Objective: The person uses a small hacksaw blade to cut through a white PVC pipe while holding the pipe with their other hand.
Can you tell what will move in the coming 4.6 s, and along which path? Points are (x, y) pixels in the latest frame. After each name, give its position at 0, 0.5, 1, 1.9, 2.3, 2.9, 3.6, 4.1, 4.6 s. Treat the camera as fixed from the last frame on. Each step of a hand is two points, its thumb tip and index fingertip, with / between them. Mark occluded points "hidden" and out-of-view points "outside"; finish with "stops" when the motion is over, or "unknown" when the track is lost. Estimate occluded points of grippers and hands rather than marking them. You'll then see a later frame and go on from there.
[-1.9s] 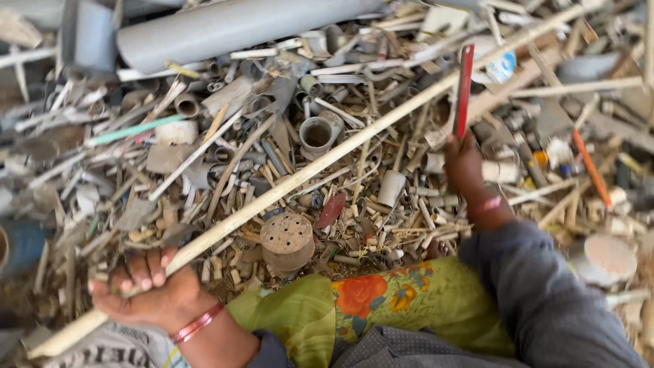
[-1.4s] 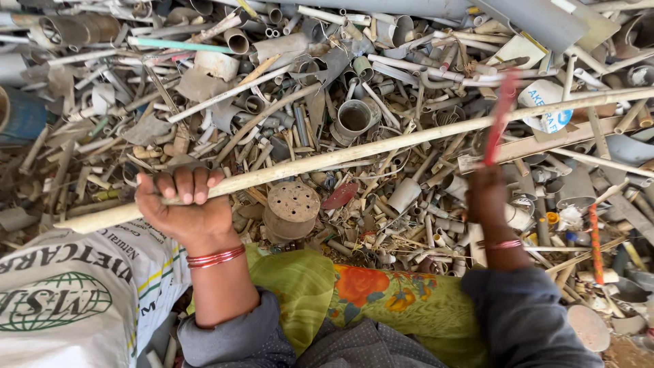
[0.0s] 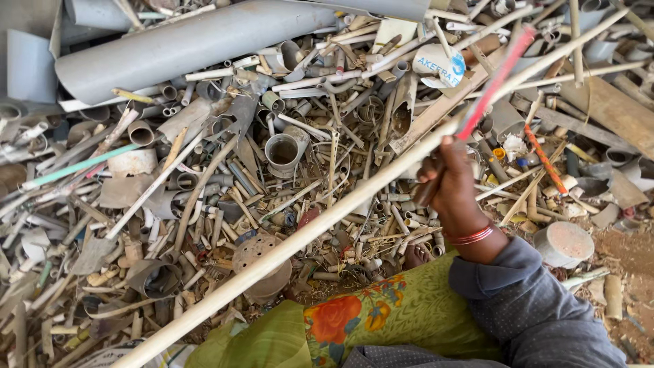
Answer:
long white PVC pipe: hidden hidden hidden (250, 220) (242, 216) (252, 209) (244, 221) (250, 220) (270, 207)
red hacksaw blade with handle: (485, 97) (473, 89) (395, 104) (354, 139) (299, 212) (308, 187) (323, 174) (302, 218) (333, 167)
right hand: (450, 137)/(444, 139) (440, 137)/(434, 133) (392, 162)/(390, 160) (375, 189)/(372, 181) (347, 234)/(343, 225) (354, 215)/(357, 214) (359, 208)/(356, 203) (348, 242)/(352, 233) (357, 208)/(353, 203)

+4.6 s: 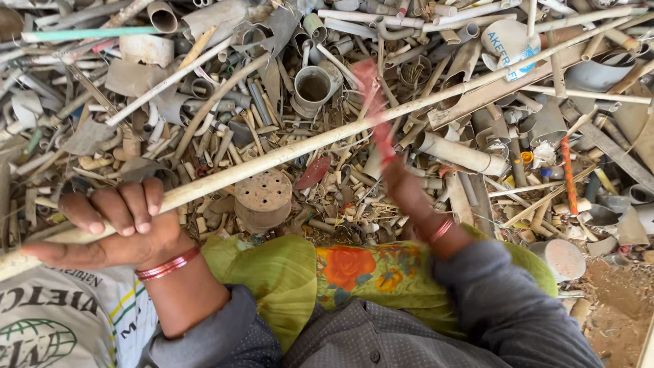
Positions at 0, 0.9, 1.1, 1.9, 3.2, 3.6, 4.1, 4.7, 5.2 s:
long white PVC pipe: (312, 144) (285, 146) (288, 146) (283, 147) (293, 149) (289, 146) (286, 145) (294, 142) (341, 142)
red hacksaw blade with handle: (378, 120) (355, 120) (458, 90) (359, 117) (423, 95) (344, 123) (324, 134) (374, 102) (420, 99)
left hand: (28, 257)/(102, 231) (101, 213)/(165, 211) (60, 245)/(140, 233) (57, 215)/(127, 213) (65, 223)/(133, 221) (62, 221)/(126, 220) (65, 223)/(139, 222) (63, 228)/(137, 218) (315, 140)/(331, 136)
right hand: (389, 170)/(386, 164) (381, 167)/(387, 161) (440, 128)/(440, 135) (387, 159)/(390, 150) (415, 131)/(412, 137) (372, 161)/(373, 162) (366, 176)/(364, 174) (382, 153)/(385, 152) (416, 137)/(418, 146)

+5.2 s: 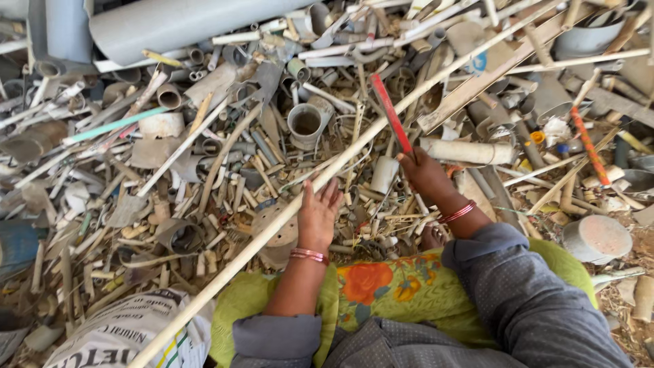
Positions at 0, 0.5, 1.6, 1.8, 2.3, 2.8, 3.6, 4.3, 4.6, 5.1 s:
long white PVC pipe: (327, 175) (315, 181) (287, 219) (295, 221) (391, 190) (444, 185) (466, 226) (422, 239) (361, 256) (356, 231)
red hacksaw blade with handle: (393, 120) (442, 86) (455, 133) (473, 133) (572, 107) (624, 107) outside outside (632, 139) outside
left hand: (303, 178)/(317, 172) (117, 285)/(168, 262) (80, 315)/(150, 289) (90, 325)/(164, 303) (224, 304)/(273, 292) (423, 245)/(395, 205) (422, 252)/(398, 260) (429, 245)/(411, 235) (435, 227)/(418, 217) (435, 284)/(423, 262)
right hand: (398, 155)/(404, 162) (432, 135)/(434, 132) (430, 150)/(426, 155) (440, 141)/(434, 145) (547, 103)/(522, 106) (585, 106)/(560, 109) outside (640, 128)/(624, 137) (600, 120)/(590, 125) (653, 116)/(629, 123)

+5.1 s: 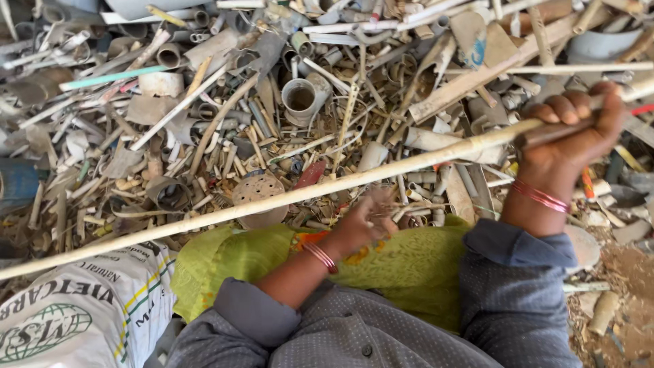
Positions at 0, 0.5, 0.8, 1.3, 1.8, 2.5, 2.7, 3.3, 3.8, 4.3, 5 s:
long white PVC pipe: (337, 185) (299, 156) (286, 160) (289, 158) (294, 157) (305, 160) (301, 159) (299, 164) (299, 166) (290, 167) (284, 170)
red hacksaw blade with handle: (628, 112) (497, 75) (420, 75) (369, 111) (354, 117) (359, 107) (348, 112) (345, 118) (342, 115) (350, 117) (356, 115)
left hand: (396, 227)/(391, 212) (261, 156)/(277, 165) (264, 168)/(278, 175) (276, 166)/(284, 179) (272, 167)/(280, 179) (283, 168)/(287, 182) (269, 166)/(279, 182) (270, 165)/(283, 176) (267, 163)/(281, 177) (259, 161)/(272, 172) (263, 159)/(277, 171)
right hand: (623, 92)/(600, 97) (460, 113)/(463, 127) (417, 112)/(417, 112) (376, 156)/(385, 156) (362, 166)/(370, 159) (361, 160)/(366, 155) (356, 161)/(365, 152) (353, 168)/(361, 156) (355, 164)/(363, 150) (358, 164)/(365, 151) (358, 164)/(364, 157)

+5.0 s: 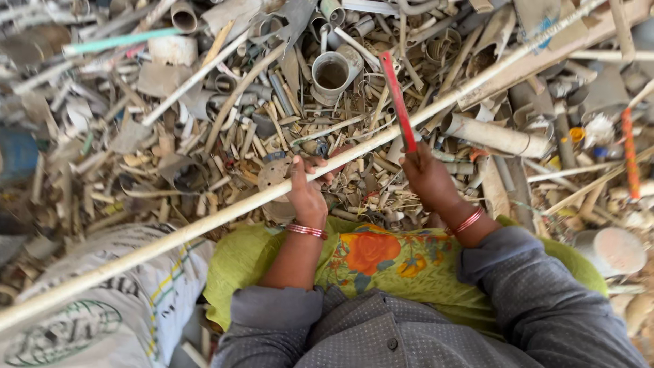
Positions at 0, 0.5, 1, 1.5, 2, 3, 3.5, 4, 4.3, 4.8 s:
long white PVC pipe: (317, 172) (307, 173) (298, 178) (323, 179) (321, 173) (320, 178) (319, 180) (337, 184) (341, 185) (348, 186)
red hacksaw blade with handle: (401, 108) (372, 128) (379, 128) (393, 108) (403, 119) (383, 120) (349, 154) (404, 106) (356, 137) (404, 105)
left hand: (294, 158)/(308, 172) (294, 153)/(308, 165) (307, 151)/(321, 165) (306, 169)/(319, 180) (297, 161)/(311, 173) (314, 162)/(320, 168) (327, 163)/(329, 165) (348, 173)/(343, 162) (356, 180)/(348, 166) (363, 182)/(352, 166)
right hand: (398, 166)/(403, 157) (389, 182)/(392, 175) (392, 184)/(396, 177) (401, 171)/(407, 165) (408, 168)/(416, 163) (395, 181)/(399, 166) (388, 191)/(392, 179) (406, 164)/(412, 160) (394, 181)/(397, 166) (407, 165)/(414, 155)

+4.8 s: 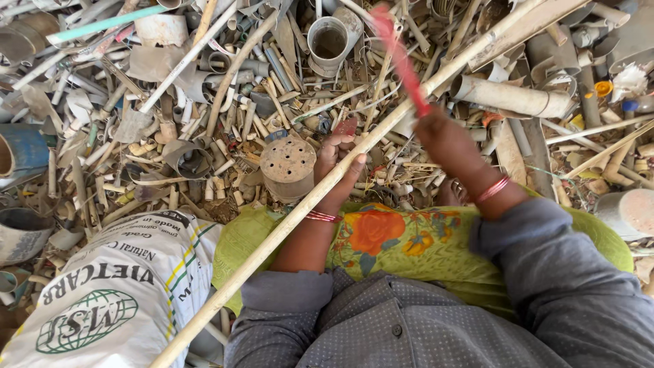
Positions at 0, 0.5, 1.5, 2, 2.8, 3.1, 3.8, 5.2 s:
long white PVC pipe: (347, 162) (349, 155) (332, 153) (336, 152) (353, 157) (352, 153) (350, 151) (340, 153)
red hacksaw blade with handle: (404, 67) (434, 44) (370, 108) (396, 69) (429, 54) (347, 118) (367, 96) (412, 65)
left hand: (363, 156)/(350, 139) (353, 151)/(349, 140) (323, 146)/(330, 143) (328, 145)/(334, 141) (351, 158)/(345, 137) (351, 155)/(347, 134) (343, 150)/(341, 133) (333, 147)/(341, 142)
right hand: (410, 133)/(418, 121) (423, 113)/(436, 108) (394, 149)/(395, 131) (403, 134)/(408, 120) (424, 117)/(430, 114) (389, 164)/(393, 151) (396, 154)/(393, 138) (405, 130)/(410, 128)

